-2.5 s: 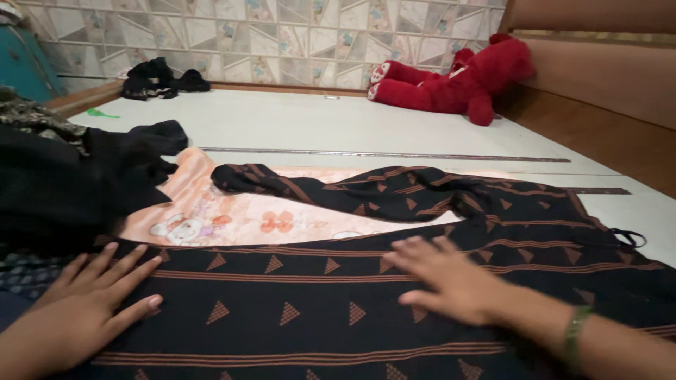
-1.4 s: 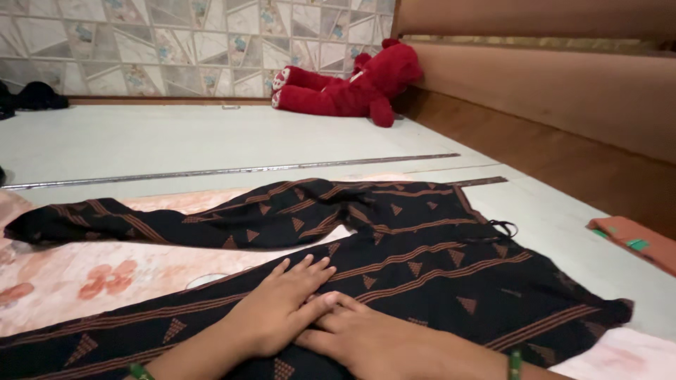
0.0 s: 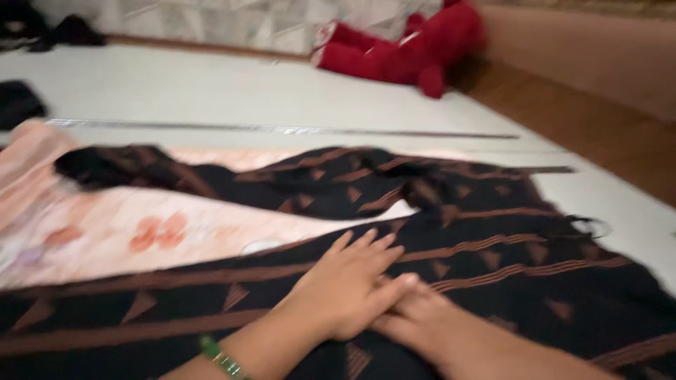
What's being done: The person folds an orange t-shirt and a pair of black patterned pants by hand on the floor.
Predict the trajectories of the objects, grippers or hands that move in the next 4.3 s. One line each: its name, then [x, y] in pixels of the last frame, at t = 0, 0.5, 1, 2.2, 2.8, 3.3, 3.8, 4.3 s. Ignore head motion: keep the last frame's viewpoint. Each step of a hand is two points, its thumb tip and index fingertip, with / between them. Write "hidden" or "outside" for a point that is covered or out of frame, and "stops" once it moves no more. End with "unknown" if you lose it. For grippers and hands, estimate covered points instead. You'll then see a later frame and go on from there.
black patterned pants: [417, 259] [417, 259] [417, 259] [417, 259] [389, 249] [389, 248] [400, 242] [410, 246]
left hand: [404, 280]/[392, 248] [398, 298]/[384, 248] [399, 302]/[385, 247] [396, 301]/[383, 251] [387, 305]/[372, 257] [379, 309]/[365, 262] [386, 303]/[371, 257] [392, 297]/[380, 250]
right hand: [392, 362]/[358, 311] [510, 315]/[487, 263] [454, 359]/[423, 302] [515, 198]/[506, 190] [497, 197]/[507, 177] [491, 179]/[506, 190] [514, 155]/[516, 146] [601, 217]/[585, 211]

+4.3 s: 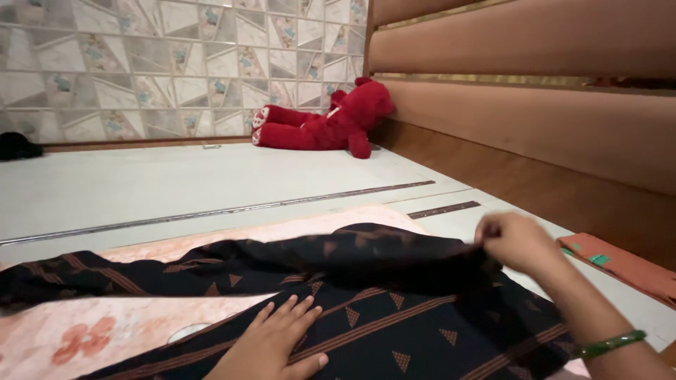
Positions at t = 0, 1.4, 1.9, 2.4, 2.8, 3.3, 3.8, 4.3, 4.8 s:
black patterned pants: [338, 301] [353, 320] [355, 320] [362, 313] [357, 309] [348, 320] [322, 350] [291, 376] outside
left hand: [323, 356]/[313, 309] [303, 260]/[299, 250] [308, 258]/[300, 250] [307, 253]/[297, 246] [275, 266]/[282, 247] [222, 362]/[235, 341] outside outside [166, 339]/[167, 329]
right hand: [494, 245]/[482, 242] [476, 292]/[483, 278] [475, 286]/[492, 285] [496, 226]/[500, 219] [492, 226]/[490, 216] [551, 286]/[534, 265] [561, 299]/[550, 294] [563, 323]/[561, 319] outside

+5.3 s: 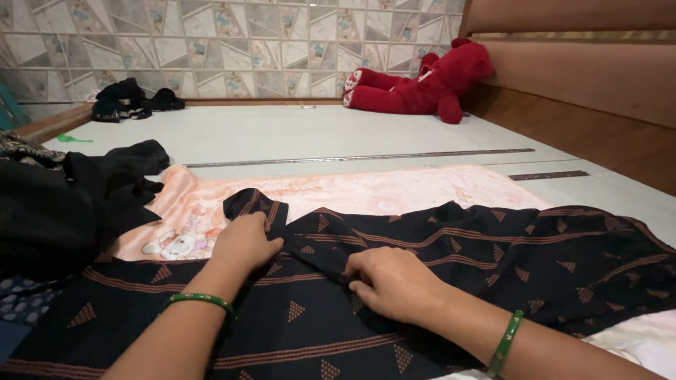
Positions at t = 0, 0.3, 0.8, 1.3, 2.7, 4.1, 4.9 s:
black patterned pants: [338, 290] [333, 285] [360, 262] [390, 270] [371, 280] [359, 290] [375, 294]
left hand: [280, 242]/[263, 230] [270, 229]/[271, 227] [204, 220]/[203, 220] [279, 236]/[247, 243] [78, 301]/[74, 315] [88, 289]/[68, 279] [151, 328]/[143, 276]
right hand: [355, 291]/[352, 279] [352, 284]/[350, 276] [351, 326]/[342, 314] [347, 339]/[341, 322] [352, 362]/[347, 356] outside outside

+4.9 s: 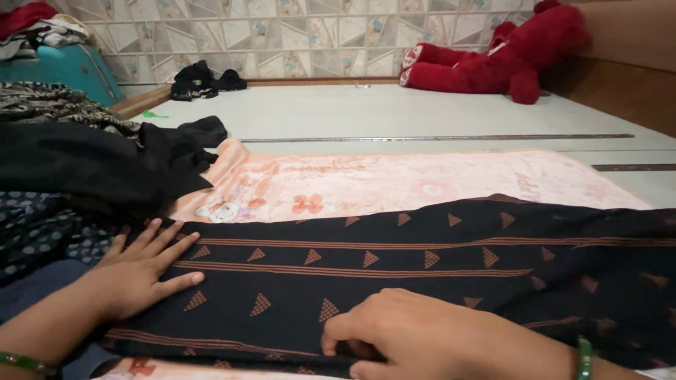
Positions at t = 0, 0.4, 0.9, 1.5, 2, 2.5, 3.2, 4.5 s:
black patterned pants: [401, 272] [421, 279] [458, 276] [464, 273] [466, 228] stops
left hand: [196, 281]/[192, 235] [326, 260]/[332, 227] [417, 307]/[426, 257] [426, 323]/[430, 260] [463, 334]/[484, 276] [461, 328]/[478, 303] [423, 297]/[399, 232] [416, 312]/[400, 233]
right hand: [360, 377]/[348, 363] [352, 379]/[329, 358] [574, 335]/[539, 300] outside [576, 283]/[553, 251] [656, 272]/[639, 229] [444, 307]/[413, 254] outside

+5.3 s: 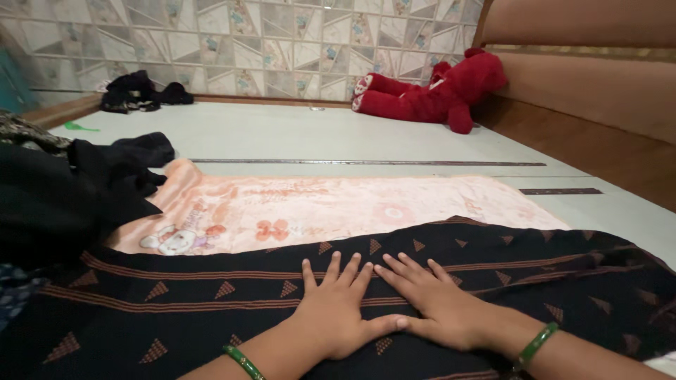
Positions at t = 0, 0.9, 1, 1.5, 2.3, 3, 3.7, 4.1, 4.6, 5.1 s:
black patterned pants: [375, 296] [375, 296] [375, 296] [368, 294] [375, 290] [465, 304] [458, 282] [488, 290] [488, 294] [496, 293]
left hand: [404, 326]/[366, 264] [158, 305]/[155, 260] [154, 301]/[150, 258] [71, 321]/outside [66, 315]/[42, 305] [418, 258]/[410, 254] [361, 327]/[373, 314] [390, 332]/[394, 334] [372, 340]/[373, 340] [362, 337]/[363, 333]
right hand: [392, 323]/[380, 265] [383, 322]/[376, 273] [385, 330]/[374, 277] outside/[343, 363] outside/[342, 365] [427, 236]/[415, 271] [534, 226]/[510, 201] [668, 272]/[662, 250] outside [675, 286]/outside

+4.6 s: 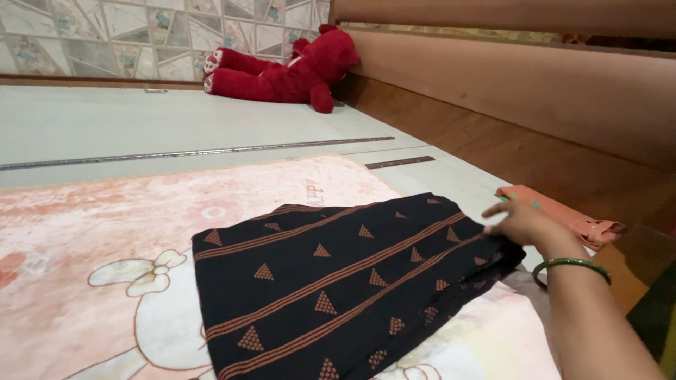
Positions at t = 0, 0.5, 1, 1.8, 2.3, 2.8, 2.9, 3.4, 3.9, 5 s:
black patterned pants: [343, 280] [346, 279] [341, 278] [108, 238] [118, 329] [144, 337] [135, 335] [135, 335] [135, 335] [93, 360]
left hand: [214, 374]/[219, 371] [199, 375]/[204, 367] [199, 348]/[201, 345] outside outside outside outside outside/[72, 320] outside/[86, 323] outside
right hand: [487, 233]/[487, 217] [478, 240]/[498, 241] [479, 235]/[487, 214] [348, 120]/[332, 108] [313, 268]/[302, 265] [331, 305]/[321, 297] [313, 295]/[309, 278] outside/[71, 360] [251, 308]/[255, 253] outside

